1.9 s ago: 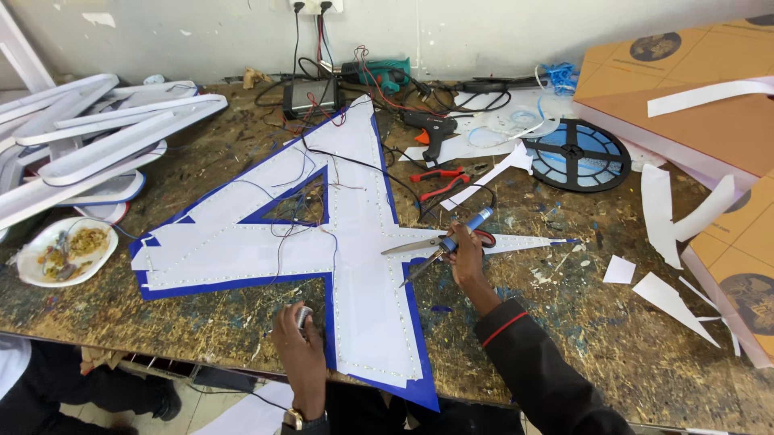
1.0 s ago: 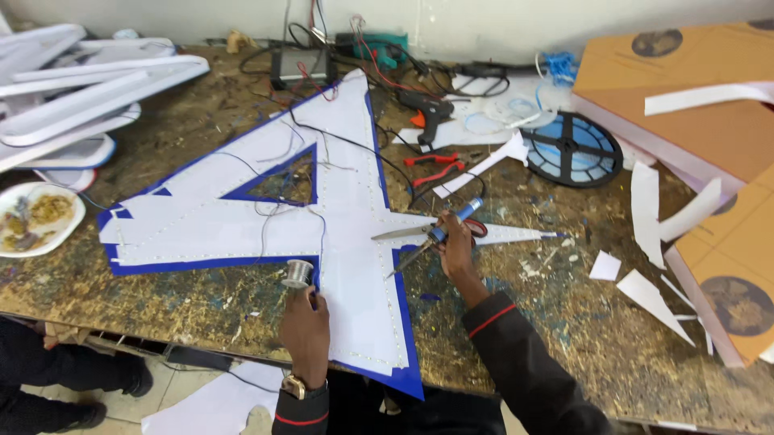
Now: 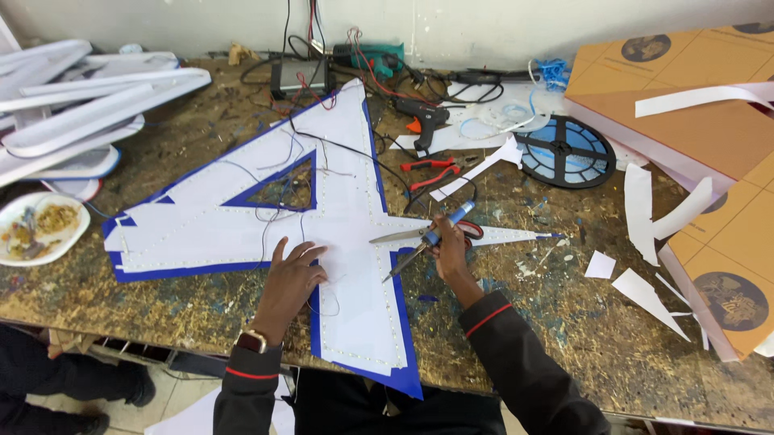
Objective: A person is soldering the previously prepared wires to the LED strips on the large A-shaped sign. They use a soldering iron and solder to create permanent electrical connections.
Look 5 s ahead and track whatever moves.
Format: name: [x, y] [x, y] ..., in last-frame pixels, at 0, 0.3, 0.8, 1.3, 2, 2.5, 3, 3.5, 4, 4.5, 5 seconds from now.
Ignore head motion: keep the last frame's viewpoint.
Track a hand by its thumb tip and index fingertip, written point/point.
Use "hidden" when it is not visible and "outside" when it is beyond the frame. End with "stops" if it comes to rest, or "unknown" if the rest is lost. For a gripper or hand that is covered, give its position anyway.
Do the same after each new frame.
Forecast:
blue-handled soldering iron: [432, 238] [429, 237] [409, 242] [405, 245] [406, 251] [405, 252] [404, 251] [404, 251] [402, 252] [403, 250] [414, 241]
thin blue wire: [302, 227] [317, 258] [338, 301] [342, 295] [347, 296] [347, 297] [347, 296] [347, 296] [342, 298] [342, 299] [367, 310]
left hand: [322, 284]/[324, 285] [313, 295]/[313, 282] [352, 311]/[357, 314] [357, 310]/[361, 305] [356, 314]/[358, 313] [355, 313]/[358, 311] [355, 313]/[358, 317] [356, 313]/[356, 322] [353, 312]/[353, 322] [352, 312]/[353, 318] [372, 335]/[373, 324]
right hand: [436, 214]/[430, 231] [435, 216]/[430, 234] [420, 225]/[412, 239] [413, 228]/[409, 242] [410, 232]/[408, 248] [410, 233]/[408, 247] [410, 233]/[406, 246] [408, 234]/[404, 247] [408, 234]/[403, 248] [409, 233]/[404, 246] [422, 223]/[416, 239]

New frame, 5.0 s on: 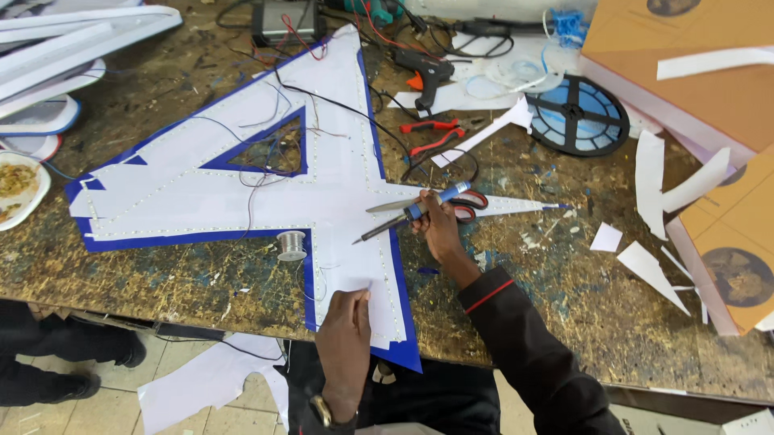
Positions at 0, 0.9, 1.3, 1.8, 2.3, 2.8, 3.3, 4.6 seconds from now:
thin blue wire: [366, 290] [383, 312] stops
left hand: [367, 309]/[369, 297] [386, 305]/[384, 315] [390, 306]/[388, 305] stops

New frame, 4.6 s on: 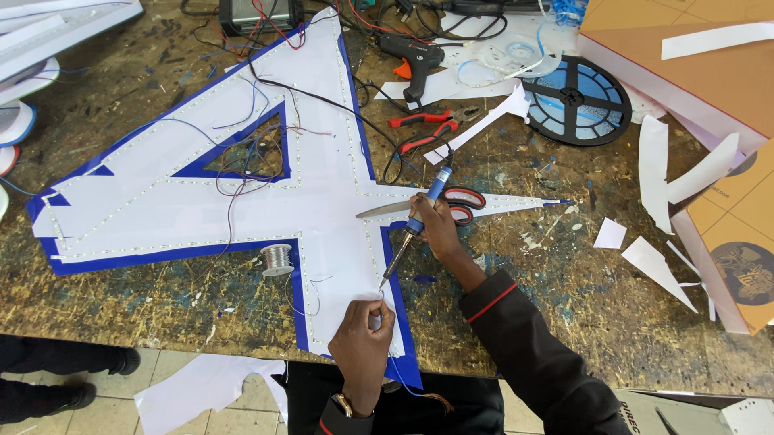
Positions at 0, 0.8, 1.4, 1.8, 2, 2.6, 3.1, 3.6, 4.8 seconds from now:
blue-handled soldering iron: [415, 225] [415, 223] [416, 222] [420, 214] [423, 204] [423, 197] [431, 211] [419, 201] [417, 191]
short dark red wire: hidden hidden hidden hidden hidden hidden hidden [275, 215] [279, 154]
long dark red wire: [233, 199] [233, 199] [233, 199] [233, 199] [233, 199] [233, 199] [246, 198] [258, 197] hidden
left hand: [385, 311]/[383, 314] [382, 311]/[384, 315] [382, 312]/[383, 318] [383, 313]/[377, 326] [385, 319]/[377, 328] [245, 234]/[247, 243] [278, 197]/[269, 194] [273, 222]/[276, 226] [280, 155]/[288, 150]
right hand: [413, 197]/[412, 220] [413, 196]/[414, 219] [415, 195]/[414, 217] [430, 186]/[423, 205] [437, 181]/[427, 200] [441, 175]/[424, 185] [445, 195]/[433, 190] [435, 178]/[417, 189] [433, 178]/[413, 182]

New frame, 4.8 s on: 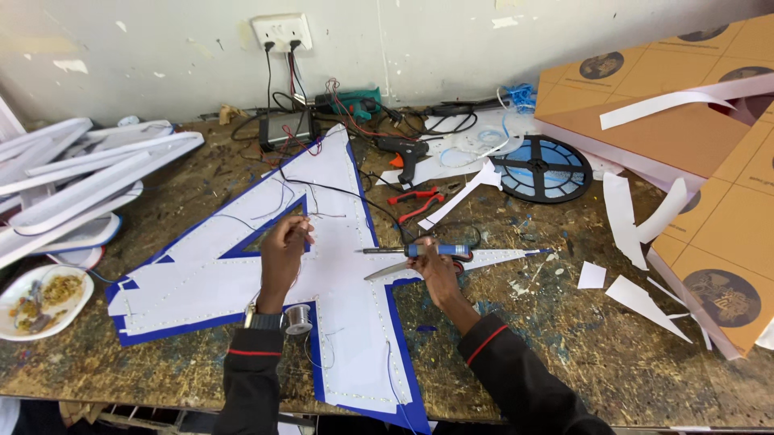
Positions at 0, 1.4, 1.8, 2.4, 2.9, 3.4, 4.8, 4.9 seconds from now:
blue-handled soldering iron: [414, 250] [394, 256] [523, 236] [516, 237] stops
red-handled pliers: [424, 198] [424, 198] [424, 198] [424, 198] [415, 200] [415, 187] [397, 286] [397, 288]
short dark red wire: [302, 230] [381, 320] [377, 345] [371, 341] [364, 342] [358, 331] [370, 311] [373, 314]
left hand: [303, 230]/[309, 227] [387, 294]/[388, 302] [383, 310]/[386, 325] [379, 311]/[372, 331] [357, 308]/[367, 319] [362, 307]/[368, 312] [368, 289]/[374, 280] [370, 288]/[375, 281]
right hand: [424, 238]/[410, 244] [386, 279]/[397, 259] [541, 248]/[537, 235] [436, 209]/[430, 221] [422, 186]/[429, 194] [417, 189]/[425, 200] [389, 305]/[393, 301] [386, 305]/[394, 308]

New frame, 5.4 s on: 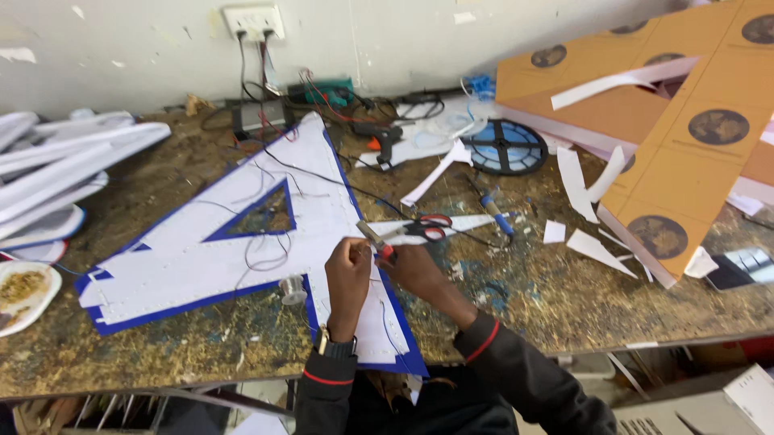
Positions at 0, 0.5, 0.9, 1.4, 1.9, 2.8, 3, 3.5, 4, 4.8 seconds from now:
red-handled pliers: [385, 250] [400, 219] [427, 167] [407, 182] [378, 232] [381, 223] [418, 177] [407, 185] [412, 202] [412, 202]
short dark red wire: [371, 275] [385, 240] [370, 298] [363, 288] [362, 274] [373, 248] [371, 258] [366, 289] [370, 241] [343, 268]
left hand: [366, 254]/[370, 253] [378, 228]/[388, 217] [353, 257]/[369, 267] [354, 260]/[372, 264] [352, 237]/[367, 243] [360, 235]/[371, 237] [397, 264]/[410, 269] [360, 249]/[375, 256] [372, 251]/[378, 244] [343, 276]/[345, 268]
right hand: [375, 270]/[392, 273] [387, 232]/[405, 231] [419, 179]/[431, 176] [405, 196]/[409, 191] [371, 246]/[384, 258] [376, 235]/[388, 231] [409, 189]/[421, 183] [399, 195]/[419, 196] [375, 241]/[368, 236] [503, 216]/[489, 212]

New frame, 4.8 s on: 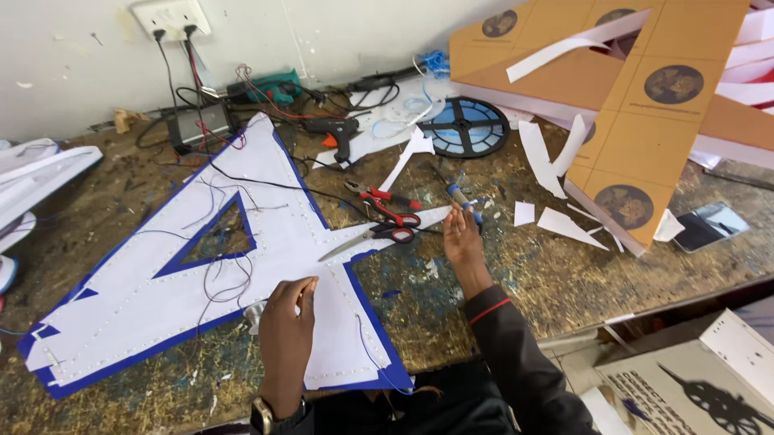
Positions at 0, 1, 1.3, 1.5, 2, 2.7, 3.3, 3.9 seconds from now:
blue-handled soldering iron: [456, 193] [352, 240] [350, 257] [353, 262] [354, 265] stops
short dark red wire: [313, 285] [307, 337] stops
left hand: [313, 294]/[316, 284] [314, 345]/[309, 340] [316, 346]/[313, 345] stops
right hand: [473, 202]/[459, 198] [395, 218]/[360, 225] [364, 237]/[356, 257] [366, 237]/[358, 258] [368, 239]/[359, 260] [361, 241]/[351, 263] stops

